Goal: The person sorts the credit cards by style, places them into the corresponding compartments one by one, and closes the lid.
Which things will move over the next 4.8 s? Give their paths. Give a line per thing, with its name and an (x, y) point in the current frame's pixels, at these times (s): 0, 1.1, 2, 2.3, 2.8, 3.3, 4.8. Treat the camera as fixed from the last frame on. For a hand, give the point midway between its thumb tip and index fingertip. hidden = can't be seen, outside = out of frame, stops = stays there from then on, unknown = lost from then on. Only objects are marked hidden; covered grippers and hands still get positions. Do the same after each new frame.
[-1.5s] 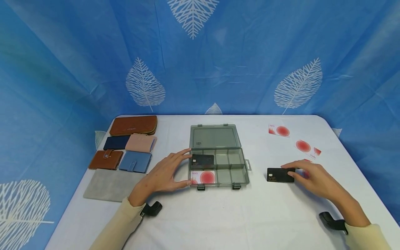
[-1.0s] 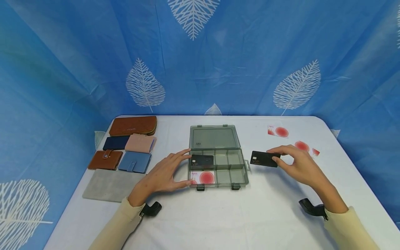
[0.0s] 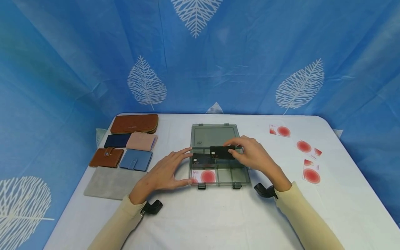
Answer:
black credit card: (223, 153) (213, 158) (204, 158) stops
right hand: (228, 150) (218, 154) (211, 159) (210, 162) (211, 162) (230, 151) (290, 134)

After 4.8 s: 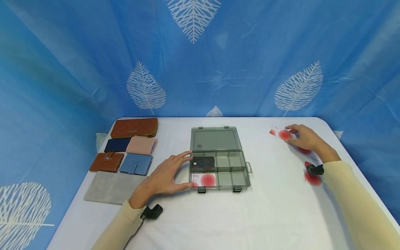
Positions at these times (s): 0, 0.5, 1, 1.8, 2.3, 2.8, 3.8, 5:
red and white credit card: (281, 133) (279, 135) (264, 140) (233, 153) (216, 169) (208, 180) (204, 179) (204, 180)
right hand: (289, 136) (289, 134) (273, 137) (241, 150) (223, 166) (214, 178) (211, 182) (251, 161)

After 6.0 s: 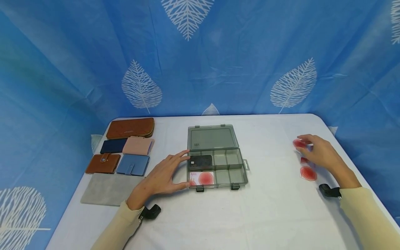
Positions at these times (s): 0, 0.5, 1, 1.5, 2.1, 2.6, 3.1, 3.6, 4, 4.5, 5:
red and white credit card: (302, 145) (305, 146) (307, 147) (305, 146) (278, 143) (246, 147) (224, 162) (209, 175) (203, 179) stops
right hand: (302, 145) (311, 149) (316, 151) (317, 148) (289, 140) (256, 144) (232, 159) (216, 171) (212, 176) (211, 178) (211, 180)

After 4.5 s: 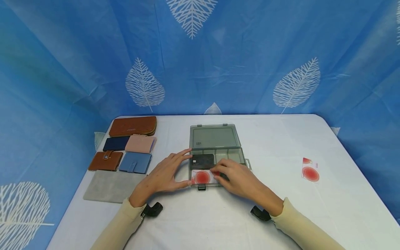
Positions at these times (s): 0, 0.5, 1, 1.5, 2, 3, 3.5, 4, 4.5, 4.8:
red and white credit card: (311, 170) (311, 170) (311, 170) (311, 170) (308, 171) (303, 173) (306, 177) (311, 177) (314, 178) (306, 171)
right hand: (214, 176) (213, 179) (213, 179) (233, 168) (282, 160) (306, 173) (309, 178) (312, 180) (316, 180) (306, 172)

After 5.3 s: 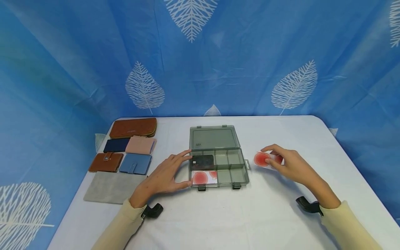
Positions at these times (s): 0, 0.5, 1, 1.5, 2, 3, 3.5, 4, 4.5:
red and white credit card: (267, 160) (220, 170) (205, 177) (202, 177) (201, 177) (205, 177) stops
translucent gray organizer box lid: (214, 138) (214, 138) (214, 138) (214, 138) (214, 138) (214, 138) (216, 136) (216, 136) (219, 157)
left hand: (193, 170) (193, 170) (193, 170) (193, 169) (193, 168) (184, 126) (183, 125) (192, 125) (204, 166)
right hand: (266, 159) (219, 168) (205, 176) (203, 176) (202, 179) (231, 135) (244, 128) (246, 128) (242, 164)

